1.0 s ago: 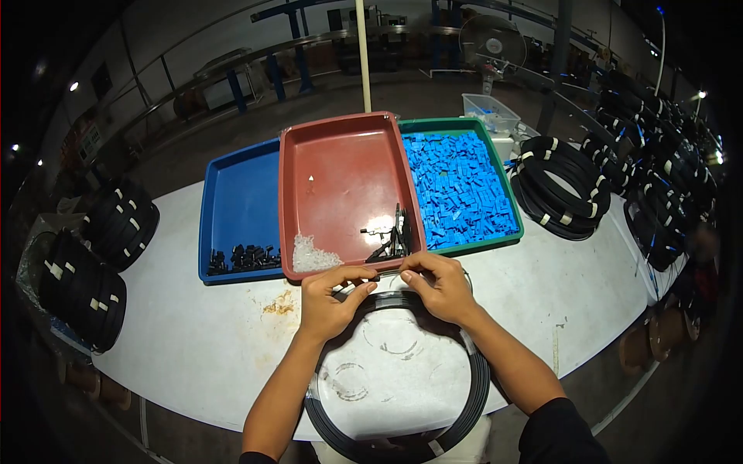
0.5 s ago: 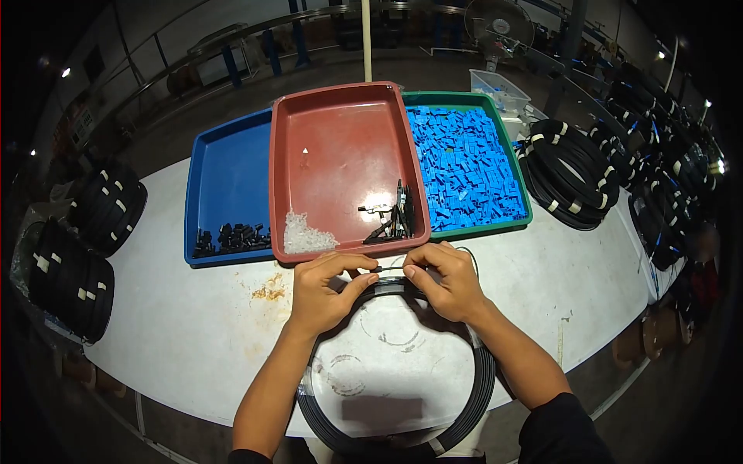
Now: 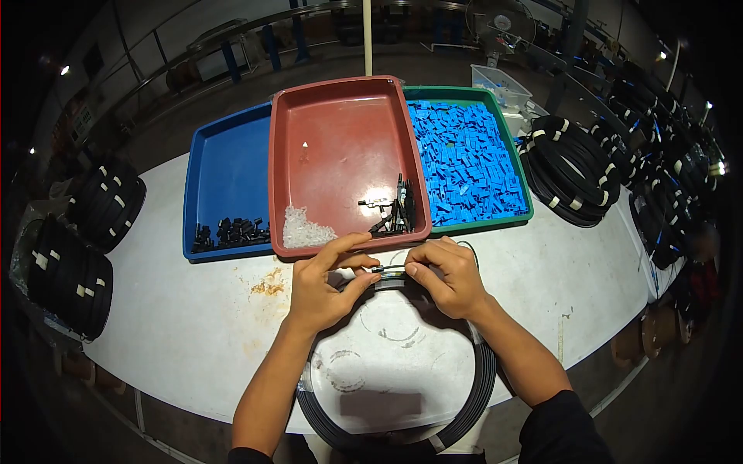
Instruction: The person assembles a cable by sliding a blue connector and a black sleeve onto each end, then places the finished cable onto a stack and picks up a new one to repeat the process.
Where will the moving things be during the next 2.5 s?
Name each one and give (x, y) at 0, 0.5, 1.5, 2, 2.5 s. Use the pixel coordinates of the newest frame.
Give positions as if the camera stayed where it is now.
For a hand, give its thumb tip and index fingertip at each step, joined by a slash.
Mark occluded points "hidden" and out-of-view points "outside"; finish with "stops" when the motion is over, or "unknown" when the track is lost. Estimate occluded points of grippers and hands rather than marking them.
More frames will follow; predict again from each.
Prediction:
coiled black cable: (395, 367) (395, 368) (397, 366) (400, 367) (398, 349)
small black sleeve: (375, 269) (382, 277) (386, 280) hidden hidden
left hand: (376, 275)/(369, 236) (385, 283)/(380, 252) (383, 288)/(382, 280) (355, 244)/(357, 235) (362, 217)/(364, 210)
right hand: (411, 268)/(412, 267) (403, 275)/(404, 271) (395, 289)/(392, 278) (397, 285)/(393, 277) (402, 279)/(398, 271)

